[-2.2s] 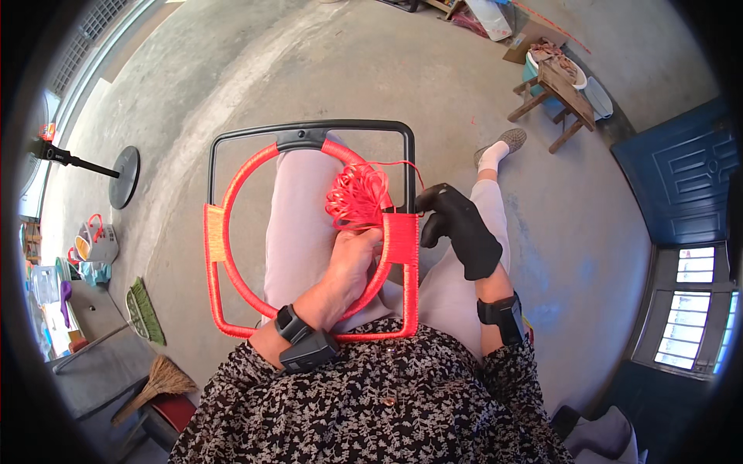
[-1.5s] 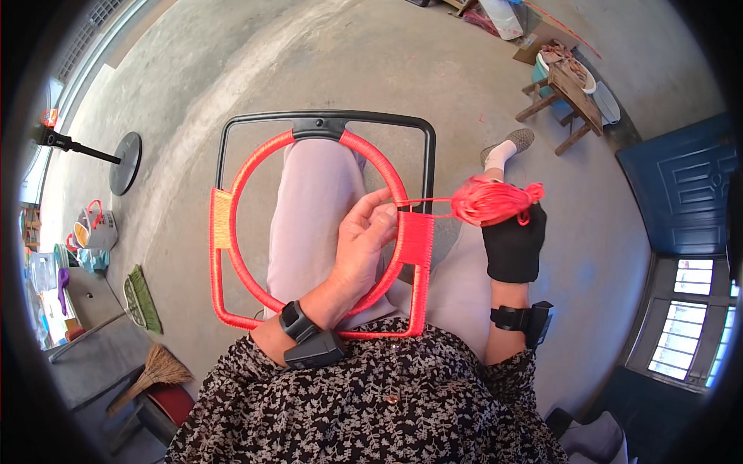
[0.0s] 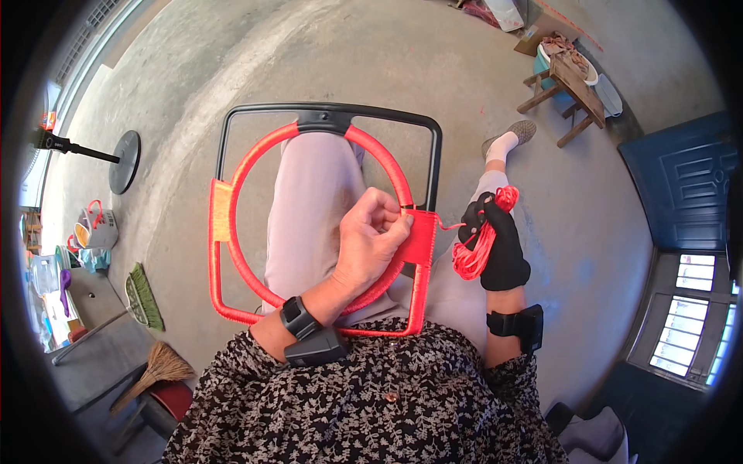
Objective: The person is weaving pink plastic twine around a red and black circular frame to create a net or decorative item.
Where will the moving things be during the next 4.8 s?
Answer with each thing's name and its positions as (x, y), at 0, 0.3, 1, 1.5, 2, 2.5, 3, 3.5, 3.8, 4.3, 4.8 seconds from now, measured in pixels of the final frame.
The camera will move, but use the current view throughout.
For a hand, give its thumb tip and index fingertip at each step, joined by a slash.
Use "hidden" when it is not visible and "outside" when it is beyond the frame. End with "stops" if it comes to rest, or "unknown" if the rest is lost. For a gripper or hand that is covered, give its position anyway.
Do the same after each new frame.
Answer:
bundle of pink plastic twine: (482, 235) (504, 239) (433, 282) (398, 205) (465, 223) (538, 224) (467, 230) (471, 233) (482, 234) (446, 225) (448, 226)
left hand: (407, 215)/(397, 211) (413, 222)/(404, 220) (392, 214)/(398, 214) (398, 221)/(397, 198) (393, 206)/(399, 203) (392, 205)/(395, 199) (389, 202)/(397, 203) (419, 223)/(427, 218) (397, 213)/(392, 206) (407, 216)/(399, 211) (397, 207)/(397, 201)
right hand: (490, 202)/(486, 205) (523, 206)/(514, 208) (412, 262)/(408, 238) (409, 213)/(417, 174) (479, 220)/(481, 208) (550, 206)/(545, 199) (481, 198)/(475, 200) (476, 202)/(479, 213) (481, 194)/(472, 201) (429, 202)/(428, 207) (432, 205)/(433, 208)

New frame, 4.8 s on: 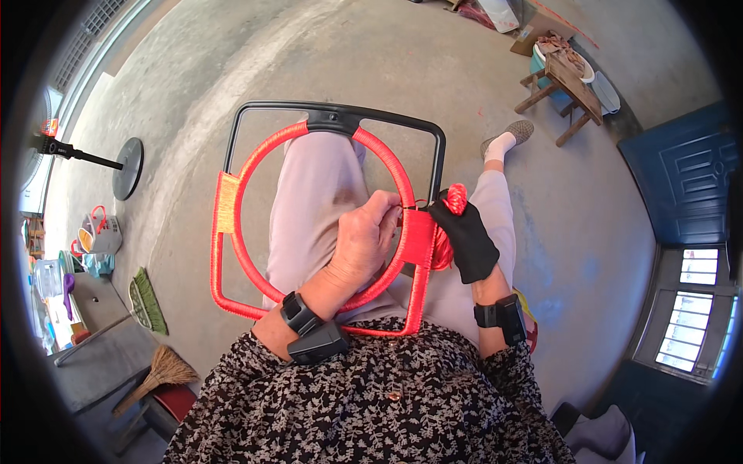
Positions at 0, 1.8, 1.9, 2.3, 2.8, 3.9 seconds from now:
bundle of pink plastic twine: (447, 226) (522, 215) (541, 222) (448, 236) (465, 232) (571, 258)
left hand: (396, 209)/(396, 203) (390, 202)/(394, 193) (391, 203)/(395, 192) (392, 202)/(394, 188) (390, 205)/(390, 202) (394, 220)/(406, 214)
right hand: (430, 206)/(432, 209) (550, 206)/(538, 197) (557, 196)/(542, 189) (436, 221)/(432, 228) (465, 203)/(462, 210) (593, 236)/(583, 229)

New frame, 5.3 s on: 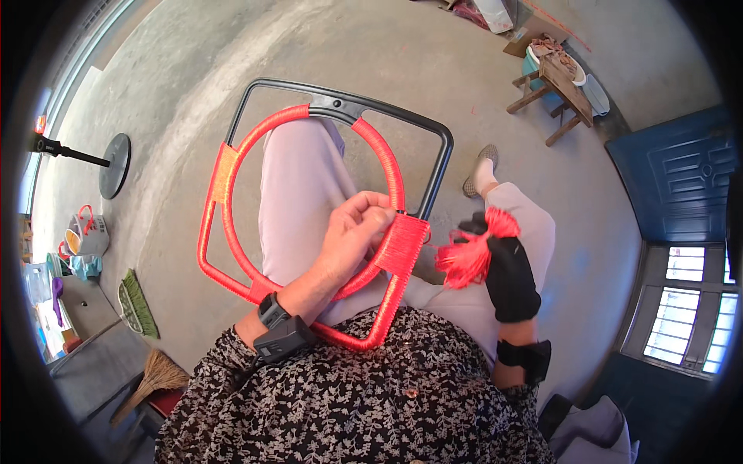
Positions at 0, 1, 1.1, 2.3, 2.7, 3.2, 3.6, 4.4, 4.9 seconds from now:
bundle of pink plastic twine: (475, 249) (476, 236) (466, 240) (465, 259) (483, 255) (467, 237) (443, 215) (449, 209) (469, 172)
left hand: (392, 212)/(396, 210) (383, 205)/(387, 199) (386, 208)/(390, 202) (388, 209)/(393, 210) (394, 205)/(419, 214) (396, 221)/(392, 217) (395, 220)/(391, 217) (393, 210)/(394, 203) (390, 210)/(378, 174)
right hand: (477, 240)/(470, 225) (472, 217)/(476, 201) (470, 225)/(473, 209) (476, 228)/(466, 232) (505, 217)/(500, 229) (466, 201)/(458, 201) (430, 187)/(426, 194) (433, 186)/(432, 193) (454, 193)/(459, 174)

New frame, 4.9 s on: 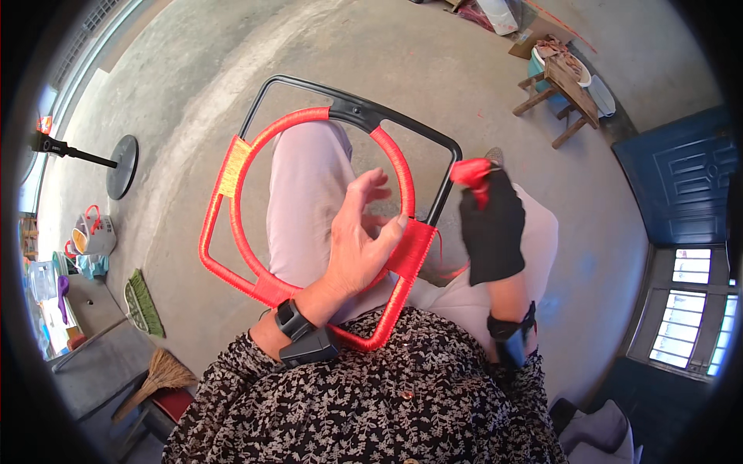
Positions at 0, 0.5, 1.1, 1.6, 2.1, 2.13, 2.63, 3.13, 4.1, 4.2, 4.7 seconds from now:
red and black frame with ring: (325, 208) (328, 209) (323, 211) (324, 209) (323, 209) (324, 208) (319, 210) (320, 209) (310, 208) (308, 205) (265, 209)
bundle of pink plastic twine: (472, 176) (379, 194) (372, 195) (507, 227) (465, 258) (454, 262) (509, 272) (502, 264) (525, 240) (519, 260) (478, 298)
left hand: (395, 215)/(383, 179) (394, 219)/(398, 202) (395, 223)/(401, 208) (392, 213)/(398, 204) (398, 217)/(402, 204) (399, 217)/(403, 204) (397, 216)/(397, 210) (393, 215)/(394, 217) (378, 196)/(388, 204) (344, 178)/(363, 184) (243, 212)/(286, 198)
right hand: (458, 197)/(463, 178) (442, 217)/(434, 210) (455, 211)/(489, 165) (535, 227)/(521, 212) (460, 241)/(452, 225) (449, 243)/(442, 236) (511, 252)/(513, 251) (533, 227)/(525, 242) (545, 202)/(522, 205) (541, 226)/(513, 223) (481, 322)/(441, 304)

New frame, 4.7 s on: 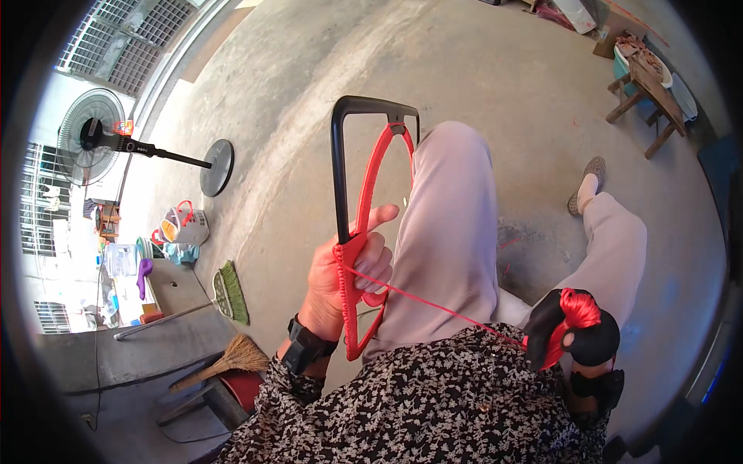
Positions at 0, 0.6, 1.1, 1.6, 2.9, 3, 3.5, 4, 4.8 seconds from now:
red and black frame with ring: (371, 220) (411, 225) (419, 224) (422, 226) stops
bundle of pink plastic twine: (567, 322) (562, 291) (503, 183) (514, 186) (544, 271) (552, 270) (558, 247) (585, 232) (534, 160)
left hand: (350, 222)/(393, 211) (497, 213)/(503, 218) (504, 207)/(500, 193) (508, 212)/(512, 203) (515, 221)/(513, 202) (514, 224)/(514, 207) (518, 220)/(518, 220) (522, 215)/(518, 214) (512, 221)/(509, 213)
right hand: (565, 348)/(532, 325) (570, 266)/(553, 259) (520, 197)/(511, 172) (500, 207)/(524, 155) (532, 254)/(527, 243) (543, 249)/(536, 245) (575, 201)/(569, 218) (611, 212)/(599, 200) (538, 181)/(523, 161)

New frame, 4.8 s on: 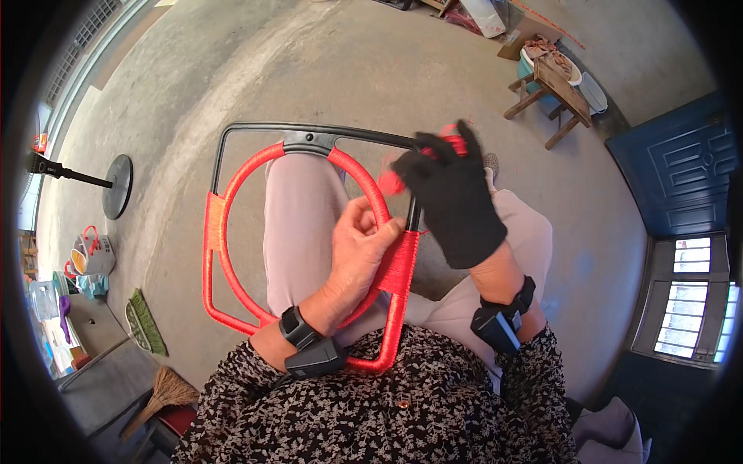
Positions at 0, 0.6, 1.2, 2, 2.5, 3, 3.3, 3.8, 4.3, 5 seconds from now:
bundle of pink plastic twine: (420, 160) (391, 190) (498, 231) (441, 279) (490, 265) (486, 267) (390, 195) (420, 181) (570, 248) (451, 259)
right hand: (424, 181)/(408, 162) (413, 218)/(408, 210) (541, 194)/(519, 186) (414, 301)/(420, 284) (502, 235)/(492, 237) (498, 251)/(480, 243) (405, 209)/(396, 192) (442, 178)/(440, 157) (587, 235)/(581, 231) (447, 238)/(447, 246)

